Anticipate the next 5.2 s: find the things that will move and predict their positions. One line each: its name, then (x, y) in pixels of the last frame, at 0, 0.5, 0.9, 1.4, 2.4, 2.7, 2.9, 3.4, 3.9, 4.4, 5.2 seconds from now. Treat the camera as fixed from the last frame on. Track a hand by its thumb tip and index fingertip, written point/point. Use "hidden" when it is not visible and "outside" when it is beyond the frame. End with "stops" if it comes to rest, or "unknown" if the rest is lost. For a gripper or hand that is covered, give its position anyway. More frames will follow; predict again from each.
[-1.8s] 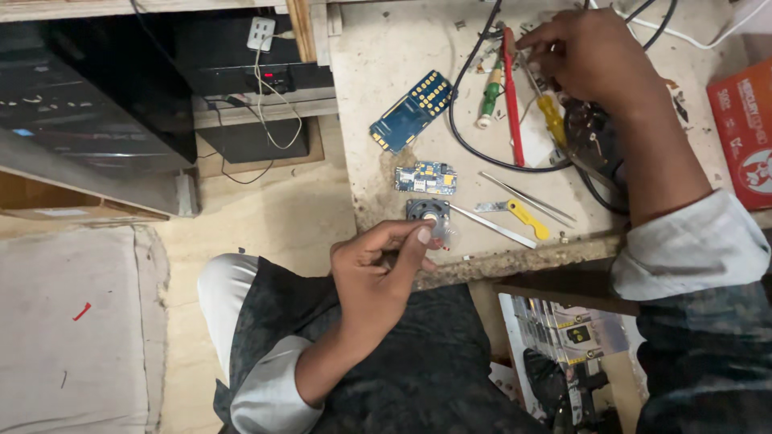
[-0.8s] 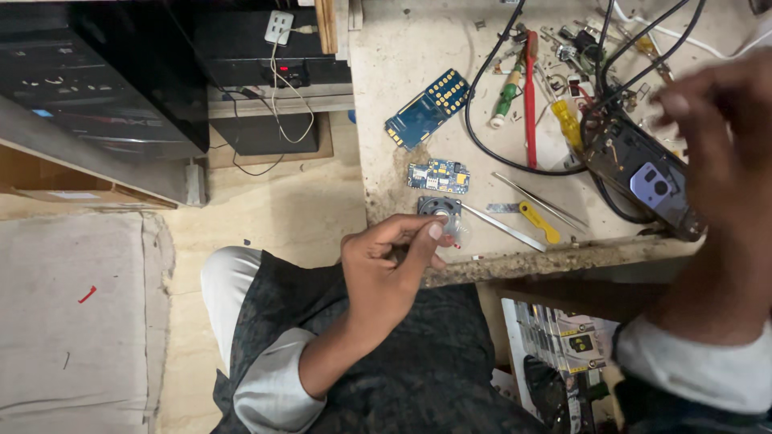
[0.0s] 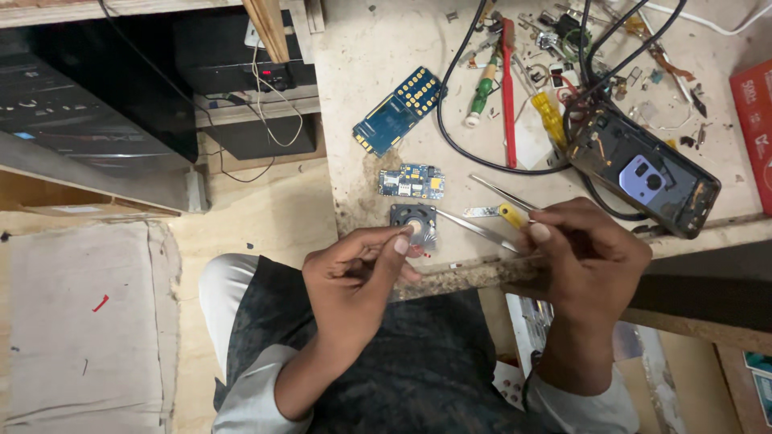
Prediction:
small silver reflector cup with white LED strip: (419, 242) (354, 270) (276, 296) (227, 317) (202, 362) (201, 363) (207, 355) (208, 349) (208, 349) (195, 358) (191, 359)
short thin red wire: hidden (436, 267) (350, 305) (289, 335) (240, 366) (238, 354) (239, 351) (240, 345) (249, 342) (245, 340) (236, 350)
left hand: (400, 241)/(409, 227) (337, 276)/(330, 243) (259, 310)/(260, 299) (221, 340)/(222, 327) (199, 381)/(199, 368) (191, 382)/(204, 367) (193, 376)/(209, 360) (190, 366)/(206, 347) (189, 362)/(204, 345) (181, 370)/(193, 354) (175, 373)/(187, 356)
right hand: (536, 223)/(540, 215) (446, 262)/(451, 262) (354, 301)/(363, 293) (297, 336)/(303, 326) (241, 363)/(244, 344) (241, 355)/(235, 336) (237, 352)/(231, 341) (244, 343)/(245, 337) (251, 338)/(263, 335) (253, 335)/(251, 323) (236, 352)/(236, 343)

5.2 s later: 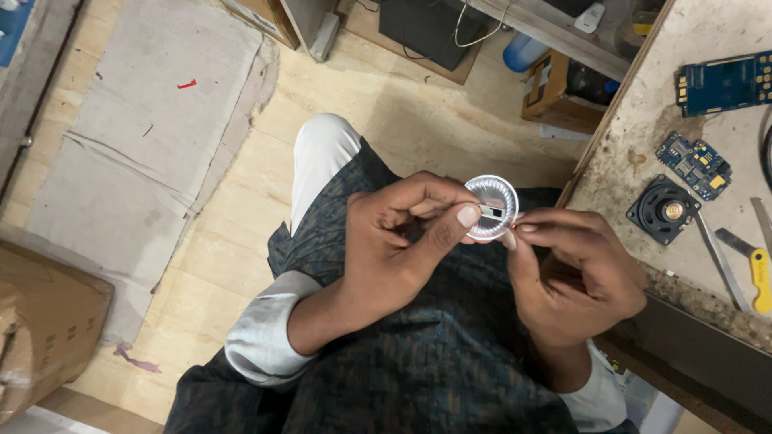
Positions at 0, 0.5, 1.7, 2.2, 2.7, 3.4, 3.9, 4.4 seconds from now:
small silver reflector cup with white LED strip: (490, 207) (482, 198) (493, 213) (492, 223) (500, 202) (498, 217) (507, 248) (501, 309)
left hand: (468, 211)/(478, 201) (462, 203)/(472, 196) (482, 222)/(484, 214) (476, 214)/(484, 212) (489, 209)/(488, 203) (497, 224)/(489, 212) (504, 250)/(499, 244) (496, 294)/(497, 291)
right hand: (504, 227)/(526, 221) (509, 222)/(524, 214) (526, 215)/(536, 209) (509, 223)/(527, 212) (507, 220)/(524, 217) (513, 229)/(530, 219) (522, 271)/(538, 257) (534, 307)/(542, 293)

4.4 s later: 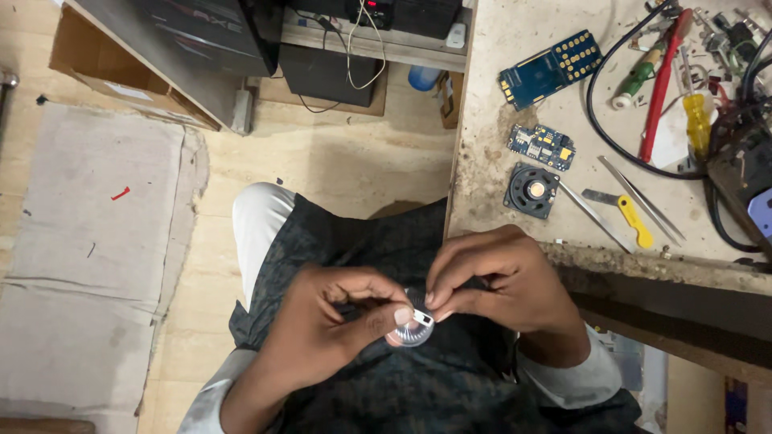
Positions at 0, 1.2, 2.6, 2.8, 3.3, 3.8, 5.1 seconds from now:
small silver reflector cup with white LED strip: (413, 323) (413, 298) (405, 266) (399, 259) (395, 259) (399, 259) (390, 258)
left hand: (403, 311)/(406, 308) (398, 296)/(402, 290) (406, 280)/(395, 273) (403, 274)/(393, 268) (402, 272)/(389, 263) (399, 269)/(384, 267) (395, 271)/(381, 271)
right hand: (435, 313)/(437, 297) (432, 303)/(433, 290) (423, 271)/(424, 266) (421, 267)/(423, 255) (417, 257)/(420, 257) (420, 269)/(407, 265) (410, 266)/(416, 260)

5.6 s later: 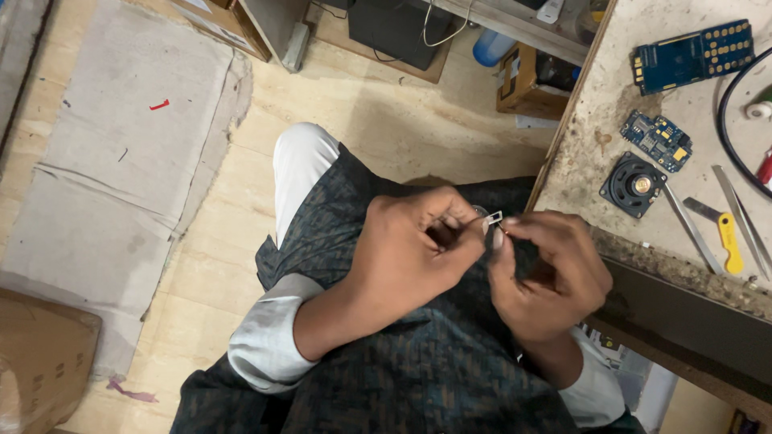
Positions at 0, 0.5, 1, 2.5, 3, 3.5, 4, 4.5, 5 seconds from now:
small silver reflector cup with white LED strip: (484, 219) (487, 224) (485, 230) (476, 214) (472, 206) (469, 200) (465, 198) (446, 188) (402, 177)
short thin red wire: (503, 230) (500, 229) (502, 226) (496, 222) (496, 231) (490, 223) (495, 223) (471, 207) (426, 187)
left hand: (485, 227)/(472, 225) (482, 220)/(473, 222) (483, 222)/(473, 227) (472, 205)/(464, 209) (466, 196)/(459, 203) (462, 190)/(457, 198) (460, 188)/(453, 198) (441, 178)/(431, 187) (395, 169)/(386, 178)
right hand: (500, 228)/(512, 223) (500, 233)/(513, 230) (504, 229)/(526, 216) (501, 229)/(512, 222) (491, 229)/(509, 232) (492, 233)/(517, 232) (498, 238)/(516, 230) (471, 227)/(483, 224) (442, 207)/(445, 192)

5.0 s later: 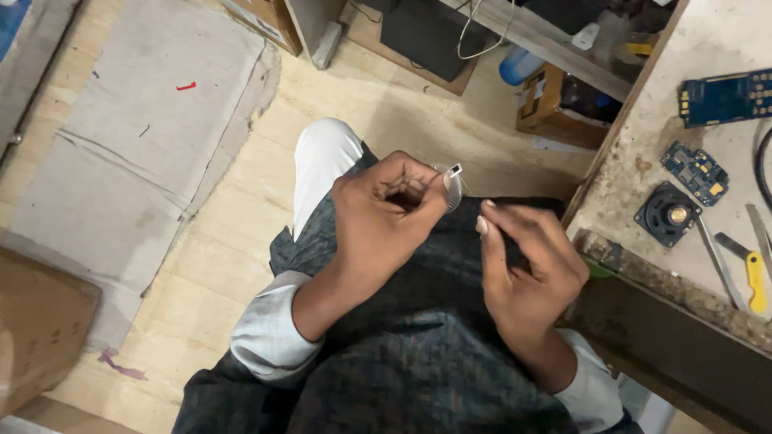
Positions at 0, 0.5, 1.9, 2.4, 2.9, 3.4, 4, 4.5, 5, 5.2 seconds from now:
small silver reflector cup with white LED strip: (450, 186) (386, 161) (354, 168) (357, 148) (376, 169) (374, 168) (377, 145) (367, 142) (356, 135) (352, 132)
short thin red wire: (473, 198) (411, 174) (359, 142) (369, 148) hidden hidden (392, 140) (386, 142) (376, 145) (378, 138)
left hand: (444, 178)/(435, 185) (379, 152)/(371, 163) (347, 157)/(352, 158) (346, 137)/(349, 139) (373, 167)/(366, 165) (366, 155)/(369, 160) (367, 140)/(361, 145) (356, 133)/(351, 143) (345, 130)/(340, 140) (343, 127)/(337, 138)
right hand: (485, 218)/(491, 205) (425, 195)/(428, 186) (359, 128)/(355, 118) (384, 151)/(379, 140) (390, 143)/(384, 131) (392, 160)/(391, 148) (394, 144)/(394, 129) (389, 149)/(395, 137) (383, 153)/(394, 147) (391, 154)/(393, 144)

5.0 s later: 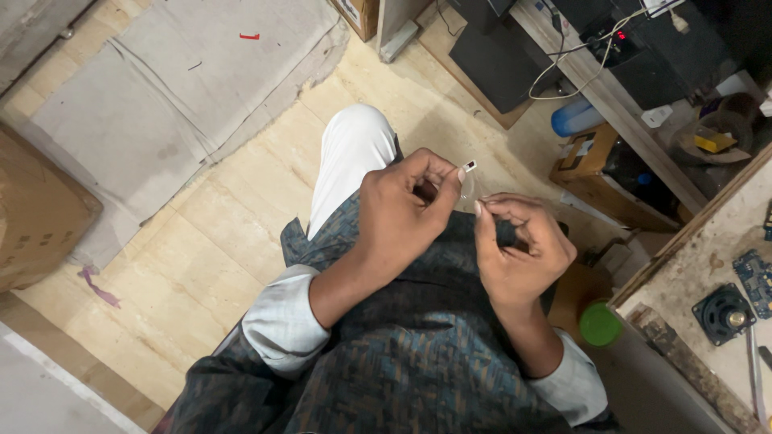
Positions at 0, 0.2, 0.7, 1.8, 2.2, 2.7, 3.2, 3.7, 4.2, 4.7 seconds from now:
small silver reflector cup with white LED strip: (466, 180) (464, 177) (461, 175) (450, 166) (449, 165) (445, 162) (440, 164) (454, 253) (455, 223) (446, 204)
short thin red wire: (478, 193) (481, 188) (474, 191) (474, 197) (475, 196) (474, 194) (462, 214) (472, 233) (471, 228) (457, 226)
left hand: (458, 173)/(448, 179) (458, 170)/(448, 177) (456, 169)/(444, 177) (443, 161)/(437, 167) (442, 158)/(435, 164) (437, 155)/(431, 163) (438, 164)/(430, 168) (453, 252)/(451, 244) (448, 213)/(448, 214) (441, 197)/(435, 196)
right hand: (481, 202)/(494, 200) (487, 205)/(495, 198) (476, 207)/(487, 205) (477, 211)/(488, 210) (480, 213)/(490, 208) (486, 217)/(495, 215) (477, 221)/(481, 212) (477, 200)/(480, 194) (480, 230)/(482, 225) (470, 239)/(469, 232)

